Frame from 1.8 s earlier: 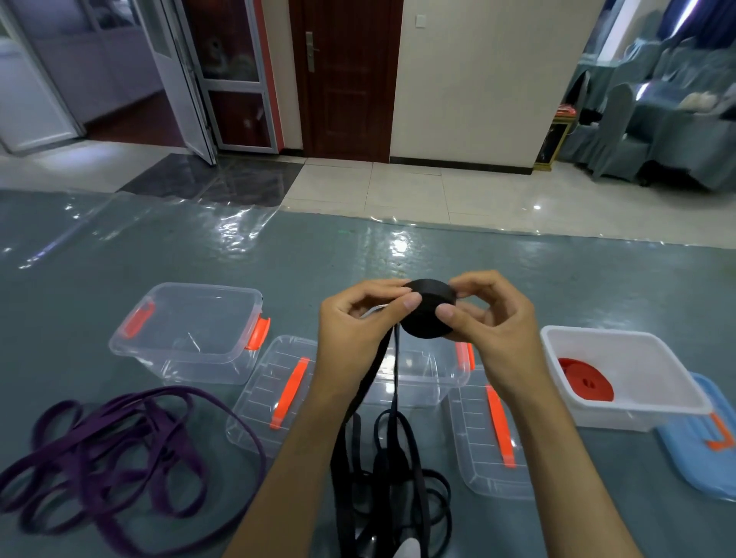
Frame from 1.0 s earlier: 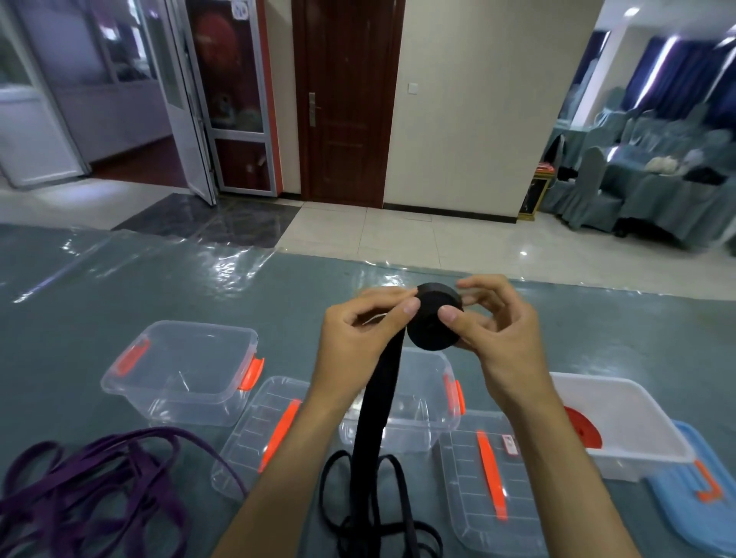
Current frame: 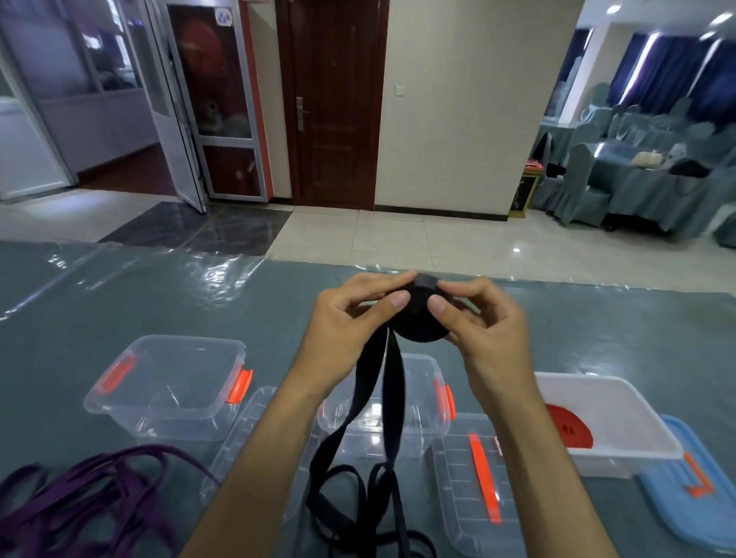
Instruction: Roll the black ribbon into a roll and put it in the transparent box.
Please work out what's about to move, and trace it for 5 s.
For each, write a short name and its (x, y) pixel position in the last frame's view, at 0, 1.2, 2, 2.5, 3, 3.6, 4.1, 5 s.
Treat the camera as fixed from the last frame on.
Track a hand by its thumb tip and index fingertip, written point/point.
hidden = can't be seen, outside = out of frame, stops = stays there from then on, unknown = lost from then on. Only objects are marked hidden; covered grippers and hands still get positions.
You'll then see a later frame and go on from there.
wide black ribbon: (416, 313) (444, 337) (381, 364) (357, 373) (376, 360) (418, 378) (434, 393) (419, 384)
left hand: (403, 292)/(409, 267) (432, 333)/(429, 307) (382, 346)/(364, 299) (319, 399)/(322, 376) (334, 475)/(324, 459) (309, 477)/(310, 475) (273, 507)/(271, 495) (264, 503)/(248, 506)
right hand: (428, 300)/(441, 292) (465, 316)/(460, 308) (390, 337)/(387, 323) (371, 358)/(375, 336) (388, 343)/(393, 322) (434, 369)/(439, 348) (456, 386)/(458, 365) (435, 374)/(439, 351)

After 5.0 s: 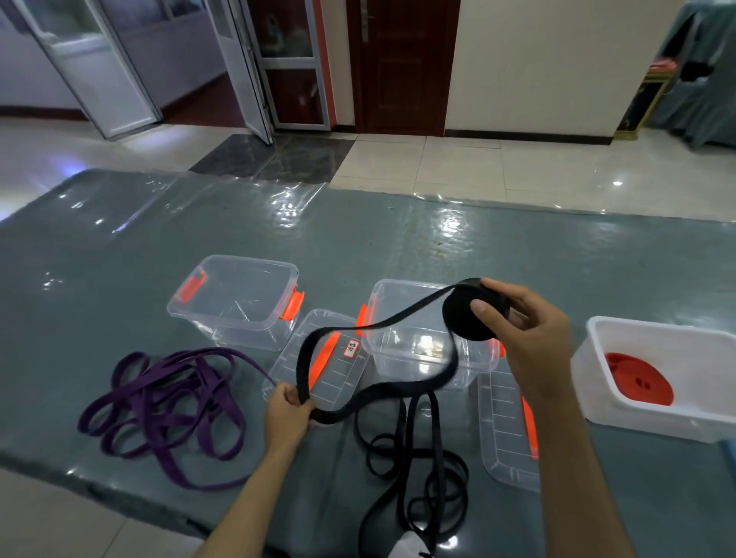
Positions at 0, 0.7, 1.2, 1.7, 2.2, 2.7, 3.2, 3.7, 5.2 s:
wide black ribbon: (465, 315) (454, 359) (458, 354) (470, 317) (471, 298) (472, 298) (461, 325) (470, 340) (454, 352)
left hand: (311, 406)/(296, 406) (364, 372)/(365, 370) (451, 356)/(447, 330) (464, 300)/(455, 285) (449, 292)/(450, 269) (453, 290)/(457, 261) (448, 306)/(442, 289) (447, 323)/(444, 305) (434, 336)/(425, 316)
right hand: (479, 303)/(487, 278) (468, 358)/(472, 326) (471, 349)/(473, 320) (489, 318)/(500, 277) (489, 304)/(503, 269) (485, 304)/(504, 274) (488, 328)/(502, 316) (491, 337)/(505, 301) (471, 351)/(489, 323)

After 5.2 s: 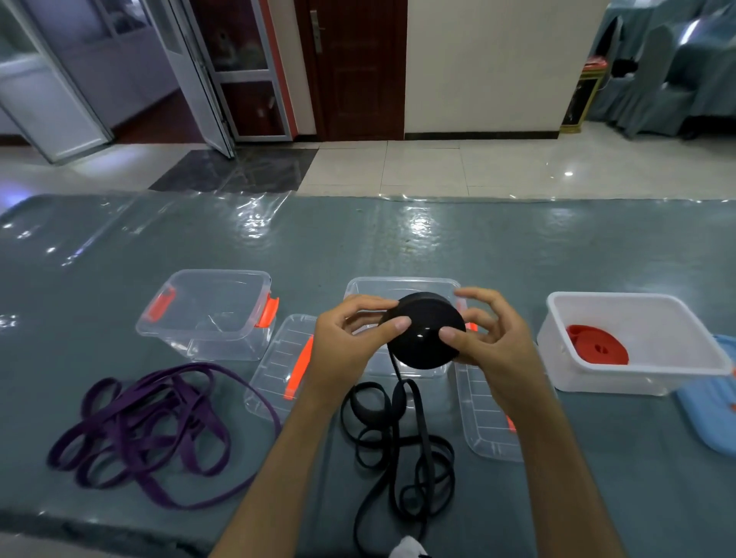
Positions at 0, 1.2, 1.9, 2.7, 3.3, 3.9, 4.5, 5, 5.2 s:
wide black ribbon: (423, 331) (420, 334) (429, 320) (422, 303) (406, 313) (403, 333) stops
left hand: (404, 318)/(394, 302) (397, 317)/(388, 301) (393, 312)/(387, 315) (401, 315)/(391, 302) (391, 312)/(384, 303) (390, 330)/(386, 324) (384, 313)/(384, 310) (376, 424)/(370, 422) (379, 458)/(374, 443)
right hand: (438, 328)/(453, 301) (428, 329)/(445, 306) (439, 315)/(451, 299) (446, 294)/(450, 303) (414, 308)/(418, 312) (406, 329)/(411, 339) (432, 329)/(428, 320) (430, 435)/(424, 432) (432, 461)/(426, 457)

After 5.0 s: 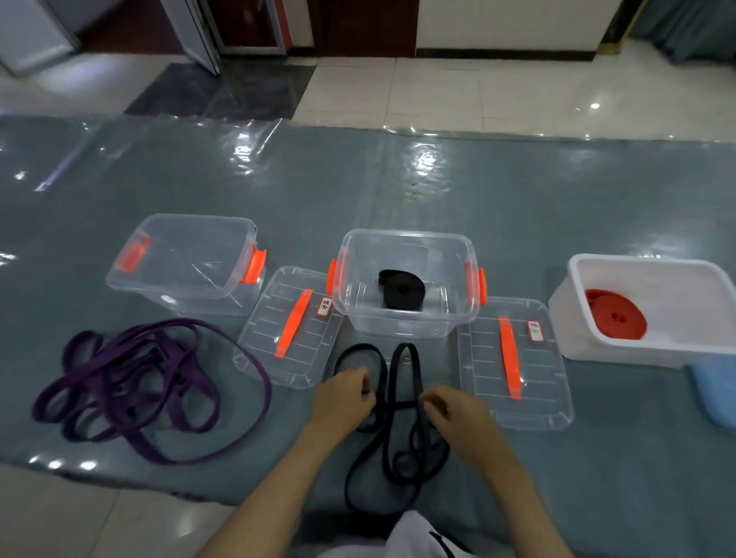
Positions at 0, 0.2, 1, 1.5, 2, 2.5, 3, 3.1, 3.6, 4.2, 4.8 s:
narrow black ribbon: (393, 426) (395, 424) (376, 412) (386, 274) (402, 247) (393, 251) (397, 259) (397, 261) (401, 258) (407, 273) (415, 259)
left hand: (370, 390)/(364, 388) (371, 422)/(367, 406) (364, 347)/(356, 345) (377, 266)/(377, 264) (401, 244)/(398, 230) (405, 249)/(407, 226) (404, 258)/(405, 231) (403, 260)/(403, 236) (409, 263)/(407, 226) (416, 288)/(408, 253) (415, 275)/(414, 252)
right hand: (426, 406)/(419, 402) (426, 431)/(420, 426) (370, 389)/(378, 334) (388, 291)/(387, 260) (402, 269)/(410, 237) (419, 232)/(424, 221) (411, 231)/(408, 233) (412, 235)/(412, 234) (413, 241)/(415, 233) (421, 262)/(430, 266) (427, 261)/(407, 261)

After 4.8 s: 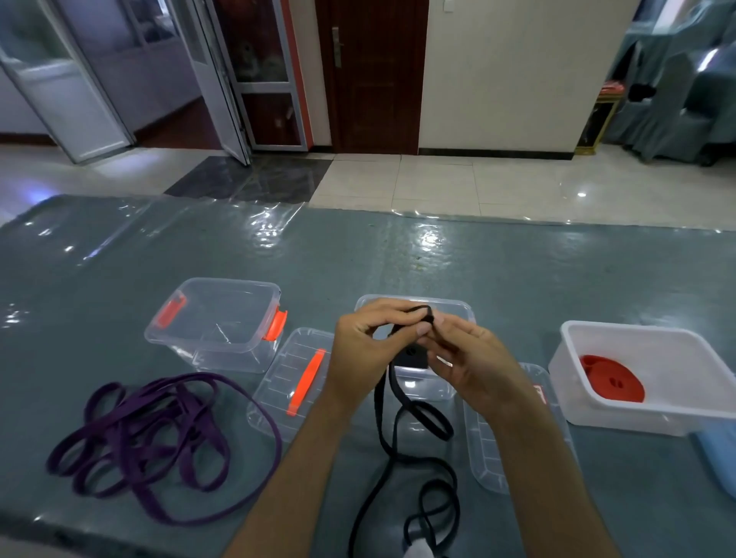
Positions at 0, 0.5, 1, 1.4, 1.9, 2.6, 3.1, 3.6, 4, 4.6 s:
narrow black ribbon: (422, 318) (413, 307) (410, 296) (416, 293) (411, 275) (422, 256) (437, 273) (434, 272) (422, 283) (441, 267)
left hand: (423, 325)/(422, 307) (407, 315)/(410, 290) (407, 300)/(401, 287) (401, 294)/(404, 281) (398, 282)/(397, 266) (410, 263)/(408, 234) (421, 276)/(420, 253) (422, 279)/(418, 254) (408, 275)/(412, 254) (415, 273)/(415, 249)
right hand: (432, 314)/(416, 314) (427, 303)/(422, 294) (422, 306)/(426, 298) (421, 305)/(427, 289) (411, 290)/(428, 262) (428, 263)/(435, 254) (449, 269)/(459, 249) (441, 273)/(449, 259) (428, 286)/(444, 281) (439, 263)/(459, 236)

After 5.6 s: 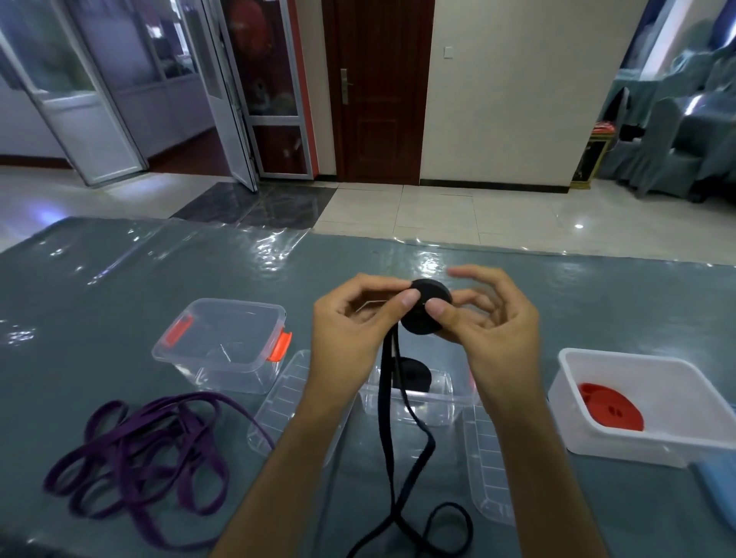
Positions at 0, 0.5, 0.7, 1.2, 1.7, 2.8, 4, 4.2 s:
narrow black ribbon: (424, 307) (431, 298) (426, 302) (437, 296) (433, 306) (413, 315) (412, 309) (415, 309)
left hand: (408, 296)/(407, 279) (407, 300)/(409, 275) (410, 289)/(409, 273) (408, 293)/(410, 273) (415, 297)/(413, 276) (401, 292)/(398, 277) (393, 292)/(387, 274) (392, 290)/(388, 275)
right hand: (434, 302)/(448, 279) (443, 292)/(453, 271) (436, 296)/(451, 273) (447, 293)/(460, 262) (442, 301)/(461, 291) (423, 308)/(440, 278) (434, 304)/(436, 268) (424, 306)/(436, 267)

